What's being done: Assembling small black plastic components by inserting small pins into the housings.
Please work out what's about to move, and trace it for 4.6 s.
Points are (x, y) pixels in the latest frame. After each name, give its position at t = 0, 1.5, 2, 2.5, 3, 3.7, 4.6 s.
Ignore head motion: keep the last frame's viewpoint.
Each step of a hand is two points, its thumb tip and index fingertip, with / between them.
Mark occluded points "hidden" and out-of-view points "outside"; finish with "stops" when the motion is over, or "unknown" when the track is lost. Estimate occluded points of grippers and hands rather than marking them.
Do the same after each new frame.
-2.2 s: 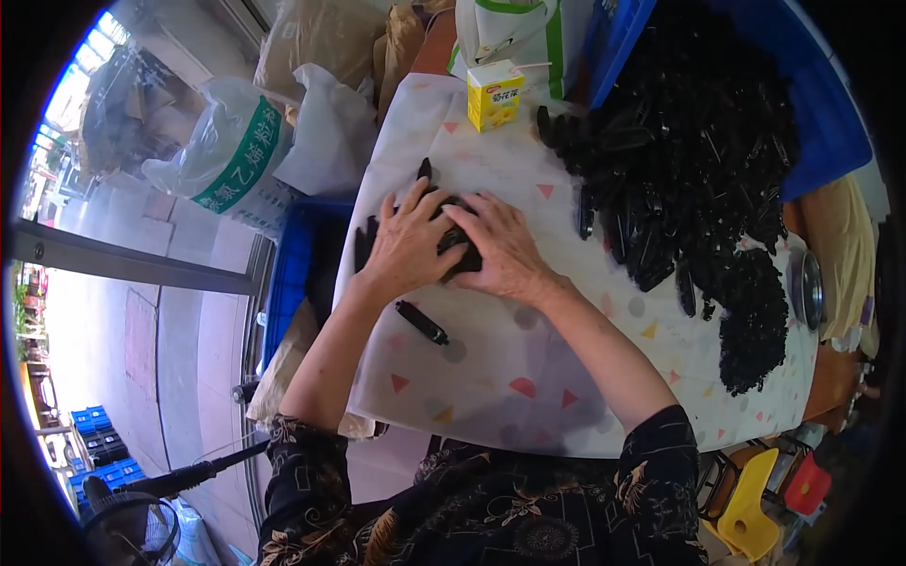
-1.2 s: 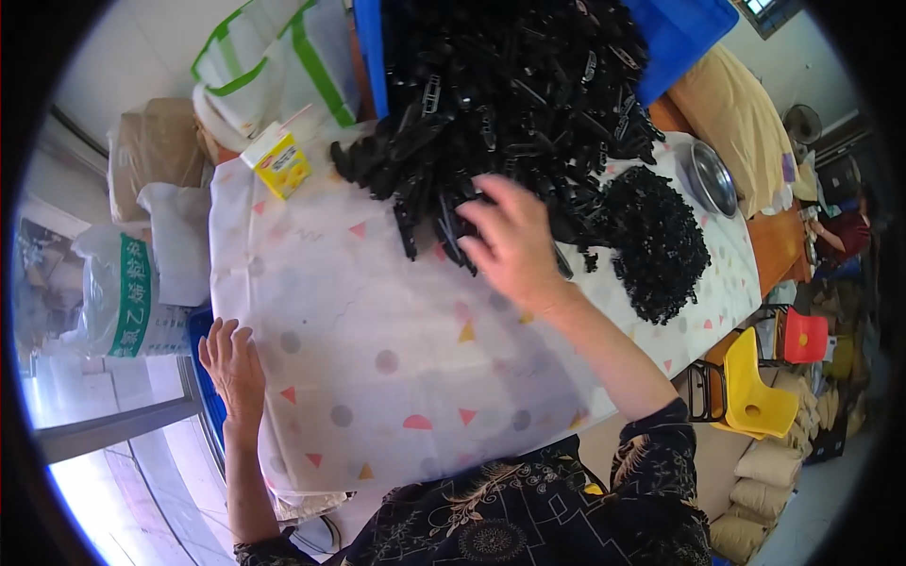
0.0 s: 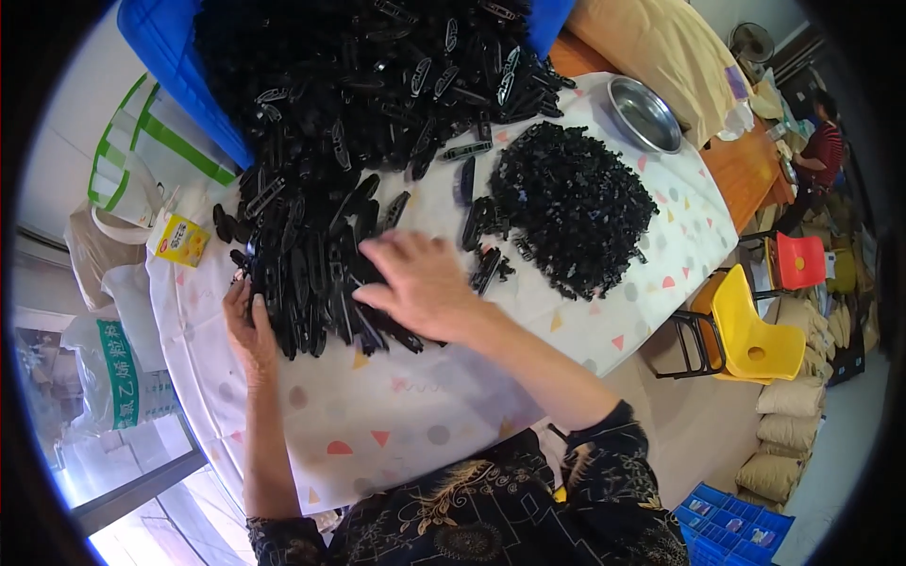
heap of small black pins: (572, 207) (552, 253) (519, 245) (521, 257) stops
black plastic housing: hidden hidden hidden (271, 381) (386, 401) (446, 410) (480, 454)
small black pin: hidden hidden hidden hidden (496, 331) (471, 391) hidden
left hand: (256, 297)/(243, 281) (242, 301)/(232, 282) (257, 313)/(247, 290) (265, 388)/(259, 370) (370, 402)/(391, 392) (436, 417)/(444, 390) (476, 451)/(490, 428)
right hand: (364, 293)/(372, 243) (614, 160)/(609, 145) (546, 161)/(542, 143) (496, 334)/(503, 309) (505, 330)/(502, 325) (480, 400)/(488, 399) (490, 436)/(484, 438)

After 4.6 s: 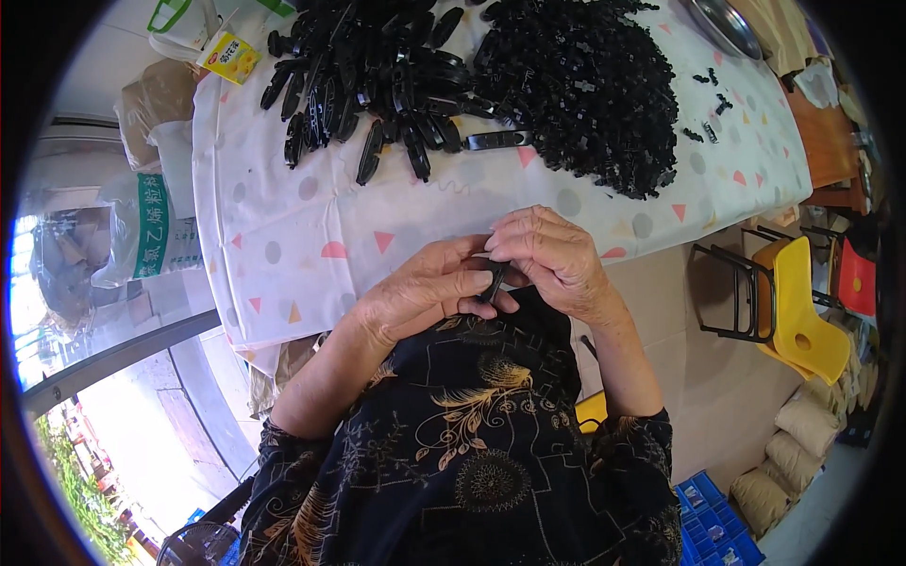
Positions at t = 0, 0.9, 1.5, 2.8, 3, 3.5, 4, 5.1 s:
black plastic housing: (493, 277) (485, 233) hidden (454, 222) (464, 231) (457, 226) (448, 222) (251, 255)
black plastic housing: (495, 140) (495, 140) (516, 142) (487, 198) (492, 208) (484, 203) (484, 185) (274, 195)
left hand: (487, 262)/(513, 251) (484, 267)/(488, 190) (499, 151)/(498, 133) (480, 244)/(474, 168) (484, 245)/(485, 175) (483, 234)/(476, 180) (478, 225)/(475, 164) (441, 113)/(445, 87)
right hand: (511, 261)/(502, 253) (476, 256)/(478, 210) (540, 163)/(552, 148) (514, 224)/(518, 213) (516, 234)/(517, 223) (506, 210)/(504, 188) (476, 201)/(476, 178) (550, 167)/(554, 156)

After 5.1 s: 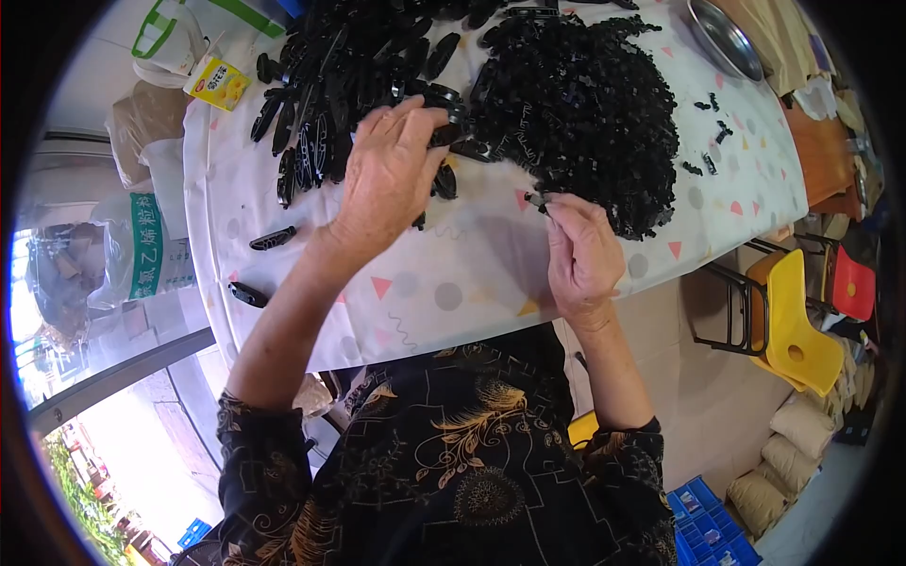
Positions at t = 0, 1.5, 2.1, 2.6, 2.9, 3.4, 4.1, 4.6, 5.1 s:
black plastic housing: (442, 136) (489, 215) (466, 221) (337, 232) (318, 235) (289, 241) stops
black plastic housing: hidden (410, 201) (410, 201) (410, 201) (410, 201) (392, 198) (472, 238) (470, 231) (462, 224)
small black pin: (538, 201) (495, 244) hidden hidden hidden hidden hidden hidden hidden
small black pin: hidden hidden hidden hidden hidden (560, 212) (530, 232) hidden hidden
left hand: (437, 156)/(442, 128) (480, 237)/(487, 211) (473, 267)/(464, 194) (345, 250)/(346, 218) (358, 226)/(351, 203) (393, 219)/(375, 186) (482, 271)/(463, 234) (481, 256)/(451, 206) (470, 254)/(448, 192)
right hand: (549, 215)/(553, 207) (501, 248)/(509, 246) (469, 246)/(472, 213) (518, 241)/(529, 218) (557, 223)/(564, 209) (562, 215)/(569, 207) (547, 241)/(545, 232) (490, 251)/(488, 247) (467, 242)/(471, 218)

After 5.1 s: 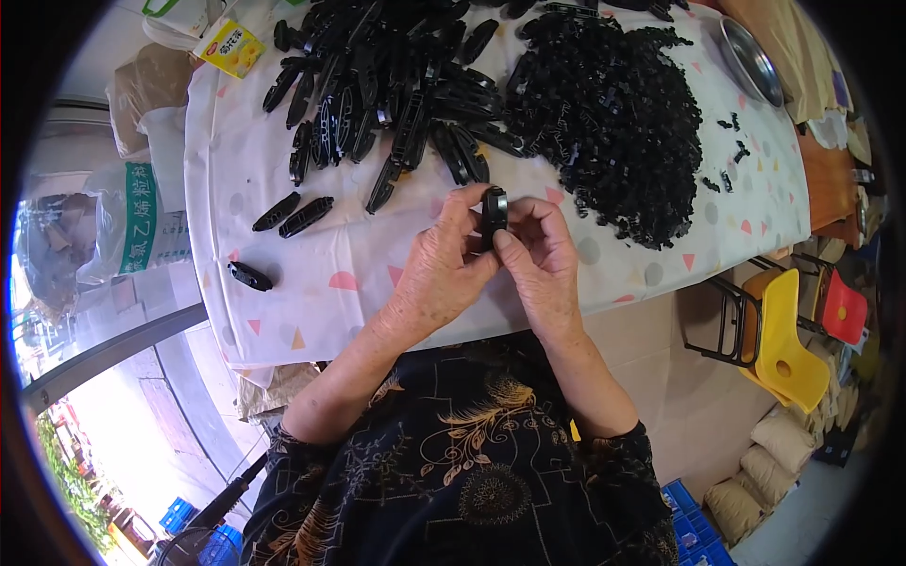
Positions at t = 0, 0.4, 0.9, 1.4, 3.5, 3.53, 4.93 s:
black plastic housing: (494, 218) (483, 223) (428, 241) (379, 258) (424, 254) (423, 254) (327, 246)
black plastic housing: (382, 187) (382, 187) (382, 187) (403, 197) (448, 214) (447, 214) (344, 207)
left hand: (497, 249)/(481, 183) (482, 257)/(483, 187) (381, 187)/(364, 170) (406, 197)/(395, 190) (455, 255)/(441, 199) (452, 255)/(438, 199) (466, 176)/(478, 156)
right hand: (498, 237)/(504, 212) (479, 242)/(481, 210) (581, 219)/(595, 207) (563, 236)/(564, 226) (451, 236)/(448, 208) (448, 236)/(445, 209) (575, 201)/(575, 186)

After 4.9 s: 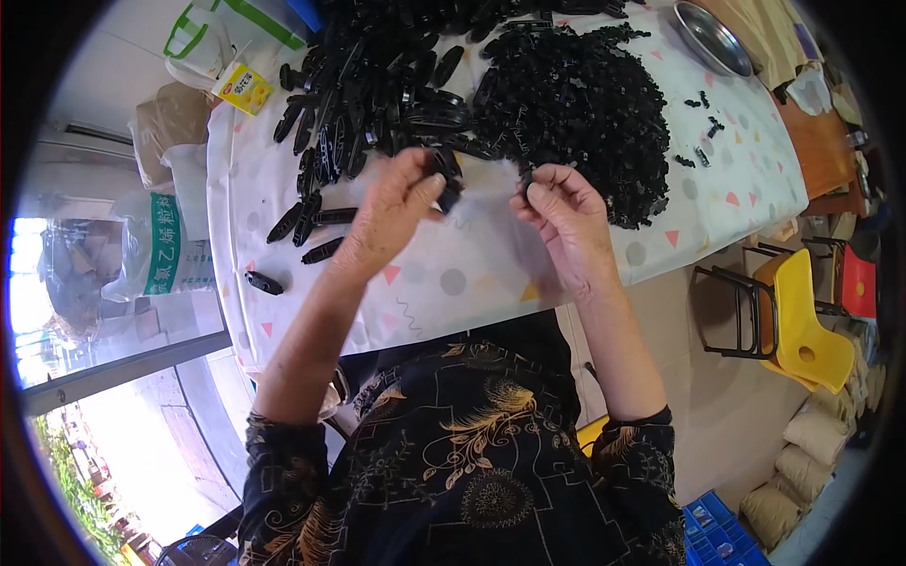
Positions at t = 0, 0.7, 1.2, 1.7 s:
black plastic housing: (446, 178) (475, 222) (477, 243) (465, 233)
small black pin: (525, 187) (496, 219) hidden hidden
left hand: (436, 179)/(447, 163) (463, 223)/(480, 204) (471, 238)/(491, 224) (460, 247)/(471, 217)
right hand: (534, 188)/(534, 175) (503, 229)/(504, 223) (502, 259)/(500, 251) (481, 245)/(475, 212)

